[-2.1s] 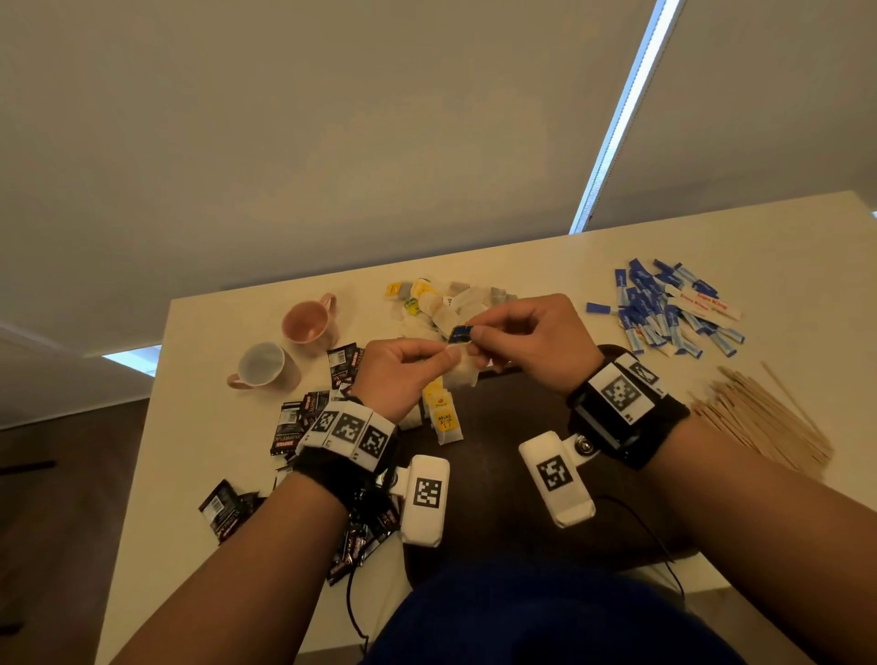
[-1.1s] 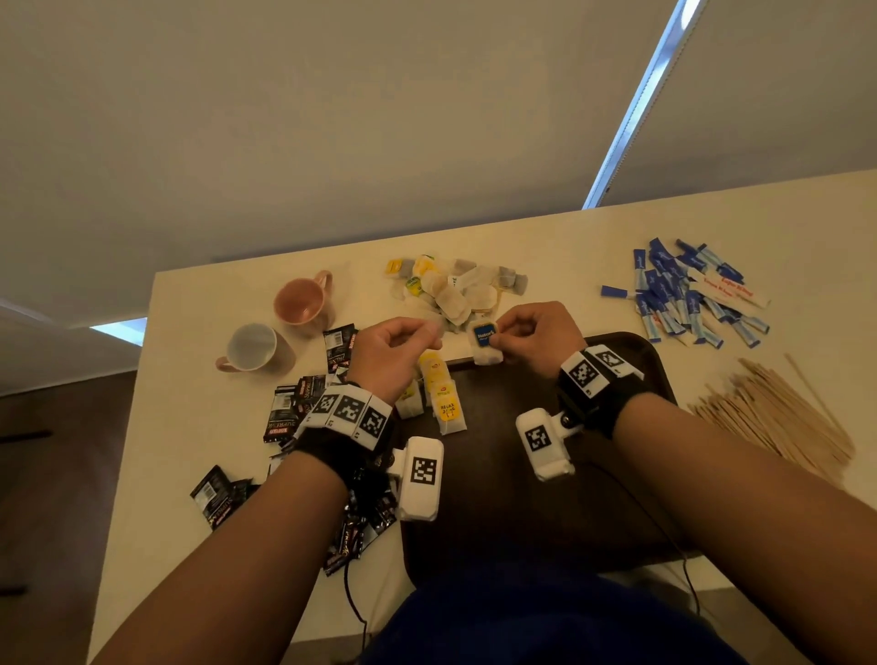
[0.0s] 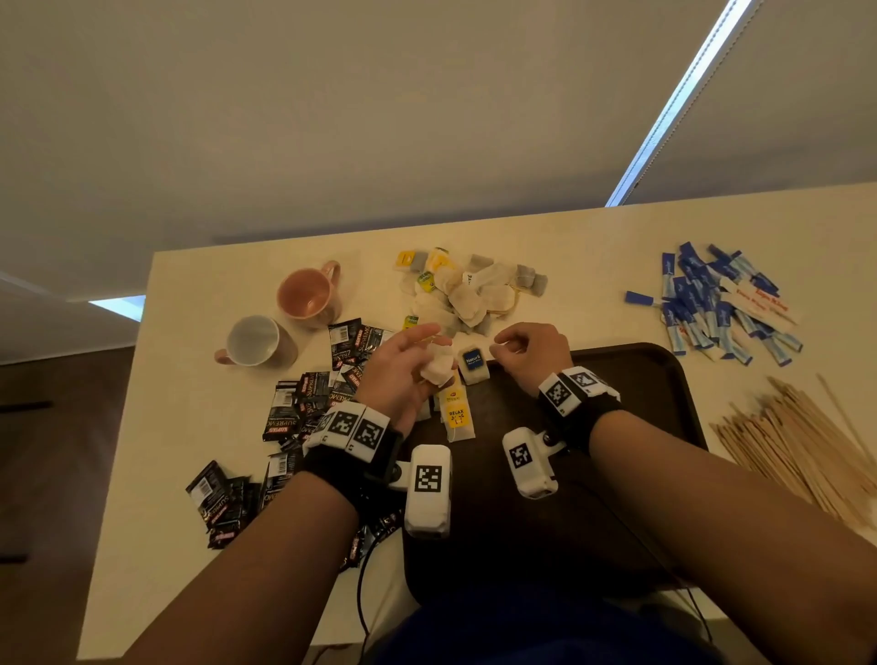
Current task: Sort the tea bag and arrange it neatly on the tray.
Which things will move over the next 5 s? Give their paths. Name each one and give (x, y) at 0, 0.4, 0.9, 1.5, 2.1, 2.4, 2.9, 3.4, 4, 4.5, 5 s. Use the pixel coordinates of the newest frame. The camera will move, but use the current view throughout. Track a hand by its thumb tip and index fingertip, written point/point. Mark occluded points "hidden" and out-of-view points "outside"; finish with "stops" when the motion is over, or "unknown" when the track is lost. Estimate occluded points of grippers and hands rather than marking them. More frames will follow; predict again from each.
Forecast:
white tea bag with green and red tag: (438, 363) (453, 354) (476, 377) (476, 365) (474, 359) (466, 355) (463, 345) (454, 345) (486, 377) stops
left hand: (430, 353)/(441, 331) (446, 367)/(453, 326) (471, 385)/(480, 360) (462, 354)/(467, 353) (455, 340)/(460, 340) (445, 326)/(449, 325) (438, 316)/(443, 314) (430, 318)/(436, 319) (465, 349)/(472, 347) (468, 344)/(478, 344) (474, 352)/(476, 344)
right hand: (493, 345)/(496, 340) (465, 358)/(476, 366) (484, 368)/(484, 373) (483, 364)/(481, 374) (486, 377)/(490, 366) (492, 405)/(485, 401) (498, 418)/(489, 412) (506, 412)/(495, 406) (485, 337)/(492, 328) (486, 352)/(486, 331) (490, 344)/(486, 337)

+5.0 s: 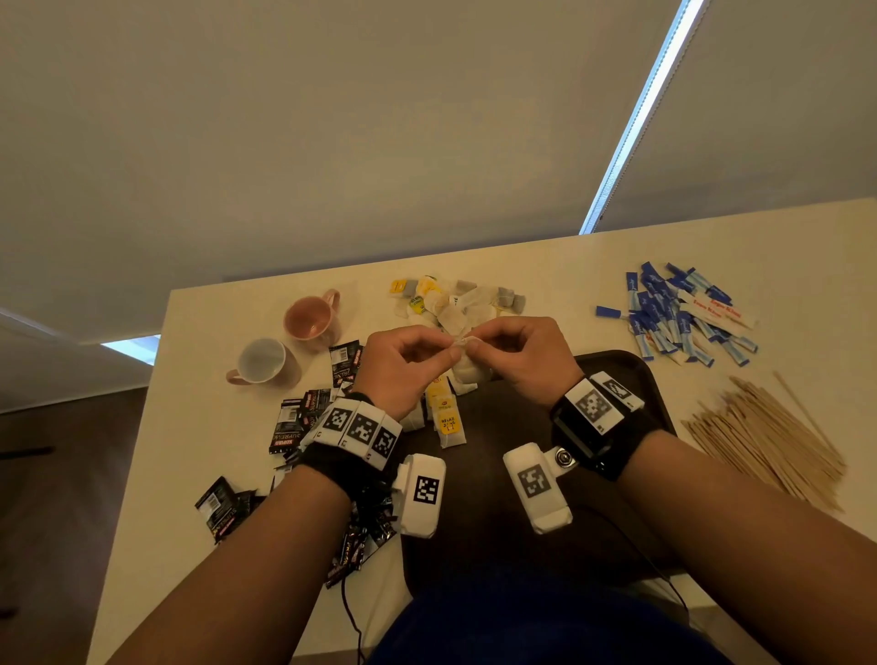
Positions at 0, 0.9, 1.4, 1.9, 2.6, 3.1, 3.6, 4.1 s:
white tea bag with green and red tag: (467, 362) (447, 376) (419, 399) (409, 424) stops
bunch of assorted tea bags: hidden hidden hidden hidden (469, 302) (467, 295) (487, 310) (496, 272)
left hand: (456, 351)/(457, 342) (445, 378)/(443, 368) (396, 380)/(399, 373) (393, 381)/(397, 376) (414, 373)/(420, 368) (419, 370)/(424, 364) (423, 368)/(430, 361) (443, 343)/(441, 335)
right hand: (470, 343)/(466, 337) (450, 369)/(450, 372) (423, 393)/(420, 392) (411, 415)/(411, 414) (488, 331)/(468, 306) (478, 336)/(454, 297) (486, 316)/(487, 311) (495, 288)/(491, 273)

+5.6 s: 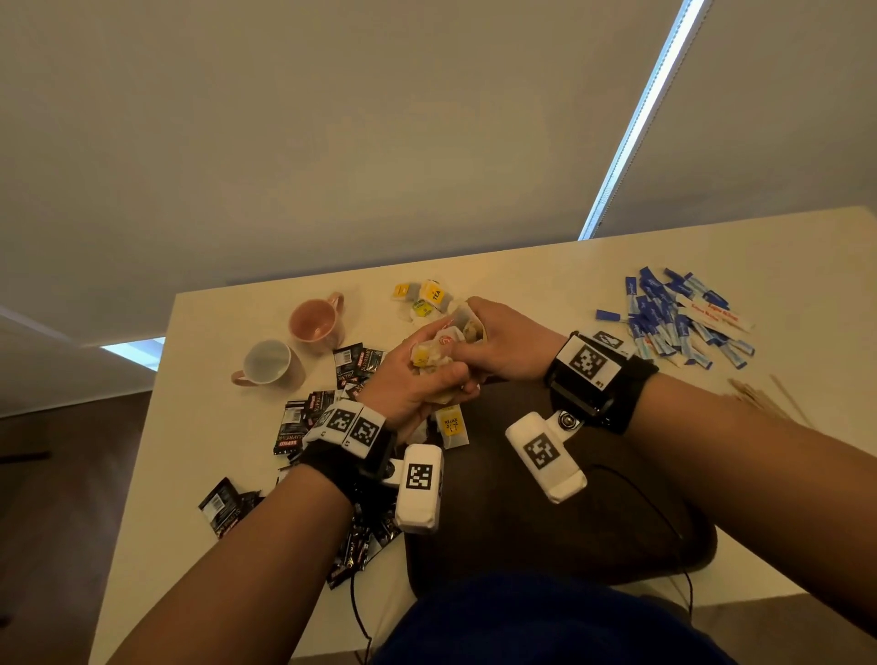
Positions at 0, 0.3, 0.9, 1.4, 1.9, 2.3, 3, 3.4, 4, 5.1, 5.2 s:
bunch of assorted tea bags: (441, 350) (440, 352) (434, 352) (423, 353) (416, 365) (406, 369) (409, 367) (408, 366) (411, 366) (401, 386) (401, 386)
brownish tea bag with white label: (469, 326) (468, 328) (472, 336) (457, 331) (461, 328) (483, 366) (472, 386) stops
left hand: (472, 366)/(465, 322) (458, 360)/(459, 324) (445, 342)/(450, 329) (430, 329)/(432, 323) (422, 339)/(426, 336) (412, 347)/(413, 347) (417, 347)/(417, 348) (418, 346)/(418, 344) (418, 346)/(420, 347) (408, 361)/(411, 365) (410, 363)/(411, 365)
right hand: (438, 343)/(442, 326) (438, 333)/(449, 353) (461, 343)/(463, 335) (462, 333)/(478, 314) (474, 318)/(478, 318) (486, 358)/(487, 354) (478, 387)/(486, 386) (477, 389)/(480, 388) (474, 360)/(481, 368) (511, 352)/(501, 348) (502, 358)/(500, 357)

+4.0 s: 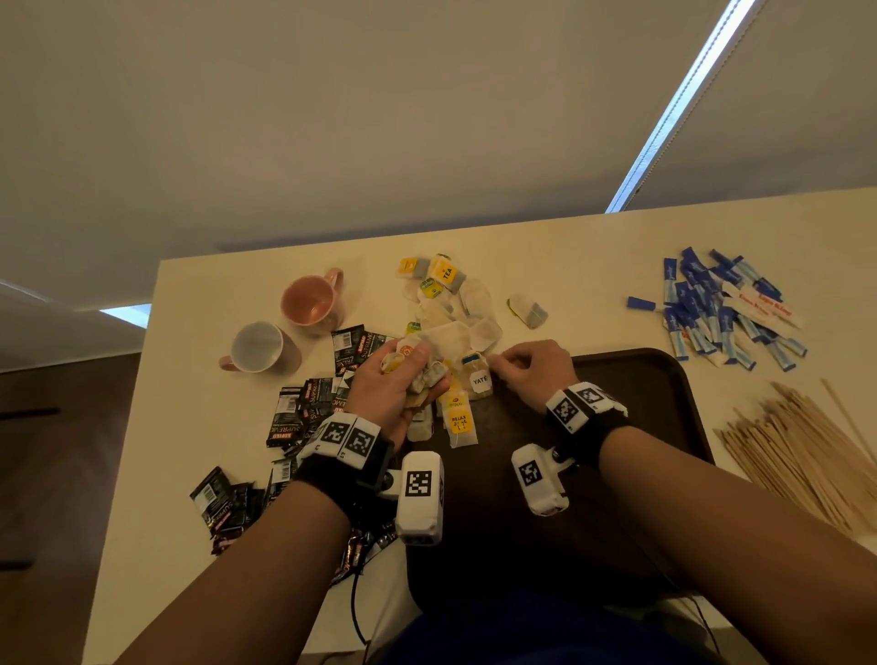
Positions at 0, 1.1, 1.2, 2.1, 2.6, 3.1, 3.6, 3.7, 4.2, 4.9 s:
bunch of assorted tea bags: (417, 369) (404, 389) (405, 389) (410, 391) (421, 388) (432, 396) (434, 399) (433, 401) (425, 400) (415, 397)
white tea bag with loose string: hidden (525, 373) (521, 382) (483, 389) stops
greyish white tagless tea bag: hidden hidden hidden hidden hidden (442, 366) (455, 365) (468, 357) (503, 371) (488, 396)
left hand: (425, 344)/(427, 344) (412, 361)/(416, 364) (415, 364)/(417, 362) (416, 367)/(418, 365) (417, 355)/(431, 358) (445, 381)/(452, 366) (429, 369)/(447, 356) (428, 367)/(450, 360) (427, 369)/(439, 359) (417, 368)/(430, 360)
right hand: (488, 355)/(495, 362) (532, 354)/(520, 348) (521, 359)/(519, 357) (494, 387)/(501, 381) (468, 352)/(470, 356) (447, 362)/(449, 359) (467, 346)/(466, 347) (478, 334)/(479, 335) (509, 346)/(511, 345) (490, 384)/(498, 377)

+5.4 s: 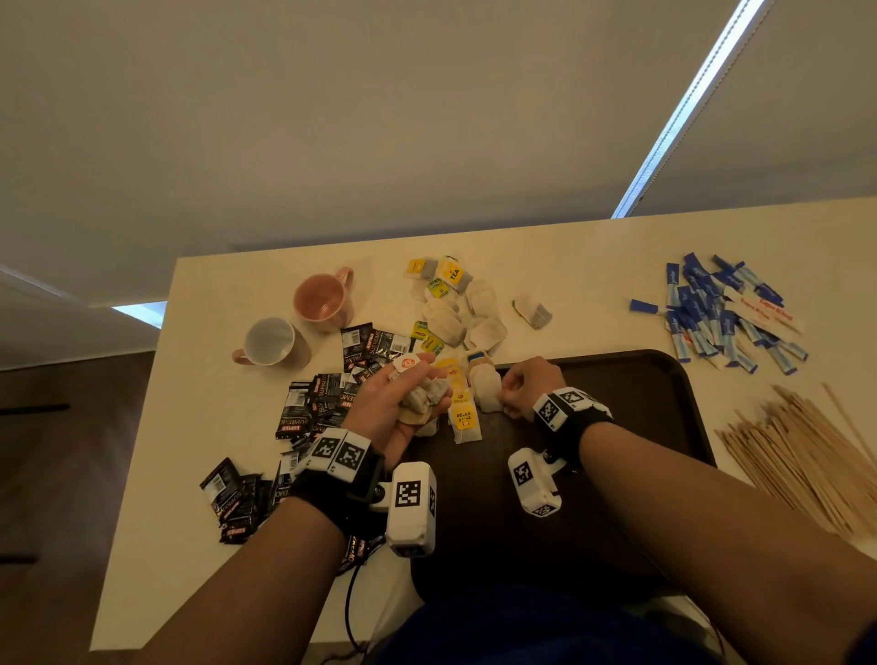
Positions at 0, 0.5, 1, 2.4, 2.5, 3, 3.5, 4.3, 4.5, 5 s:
bunch of assorted tea bags: (421, 391) (416, 392) (415, 391) (407, 394) (406, 393) (411, 389) (435, 382) (448, 385) (448, 384) (455, 391)
tea bag with yellow tag: hidden hidden hidden hidden hidden hidden (458, 376) (483, 362) (492, 359) (492, 364)
left hand: (421, 363)/(433, 357) (417, 365)/(430, 360) (417, 364)/(429, 359) (408, 370)/(420, 363) (407, 370)/(419, 363) (407, 357)/(423, 361) (421, 350)/(451, 352) (441, 349)/(467, 347) (443, 349)/(464, 351) (471, 366)/(471, 354)
right hand: (498, 394)/(501, 397) (487, 392)/(490, 384) (486, 386)/(493, 381) (461, 425)/(466, 426) (462, 420)/(468, 423) (460, 404)/(470, 418) (445, 391)/(442, 363) (505, 354)/(498, 344) (523, 348)/(496, 343) (502, 370)/(507, 342)

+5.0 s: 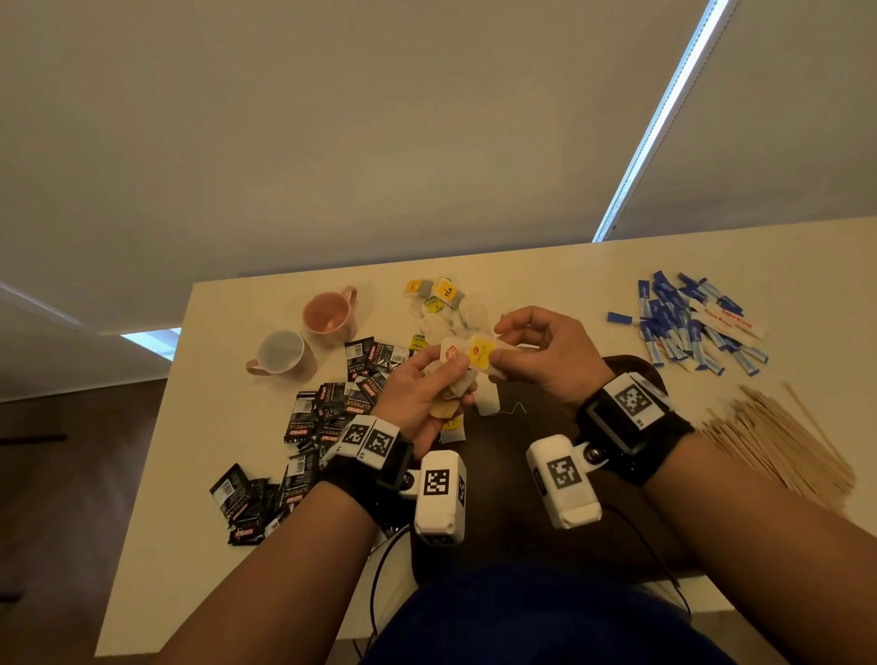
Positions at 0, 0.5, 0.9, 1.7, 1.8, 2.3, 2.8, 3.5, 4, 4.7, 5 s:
bunch of assorted tea bags: (451, 380) (443, 379) (444, 372) (438, 382) (436, 381) (419, 389) hidden hidden hidden hidden hidden
tea bag with yellow tag: (482, 354) (485, 366) (505, 339) (461, 358) (458, 353) (475, 346) (459, 371) (428, 438) (426, 432) (414, 425) (414, 425)
tea bag with yellow tag: hidden hidden hidden hidden hidden (432, 375) (426, 380) (406, 374) (401, 378) (405, 382) (425, 399)
left hand: (464, 356)/(464, 349) (435, 344)/(457, 350) (451, 377)/(448, 347) (441, 347)/(457, 350) (435, 341)/(453, 345) (423, 350)/(431, 360) (443, 379)/(448, 368) (400, 378)/(403, 380) (396, 381)/(397, 383) stops
right hand: (491, 358)/(495, 335) (494, 371)/(490, 364) (514, 339)/(509, 335) (468, 352)/(462, 354) (469, 348)/(461, 350) (486, 337)/(479, 339) (463, 361)/(458, 365) (434, 436)/(428, 426) (428, 419)/(426, 421) (412, 376)/(409, 372) (429, 396)/(430, 394)

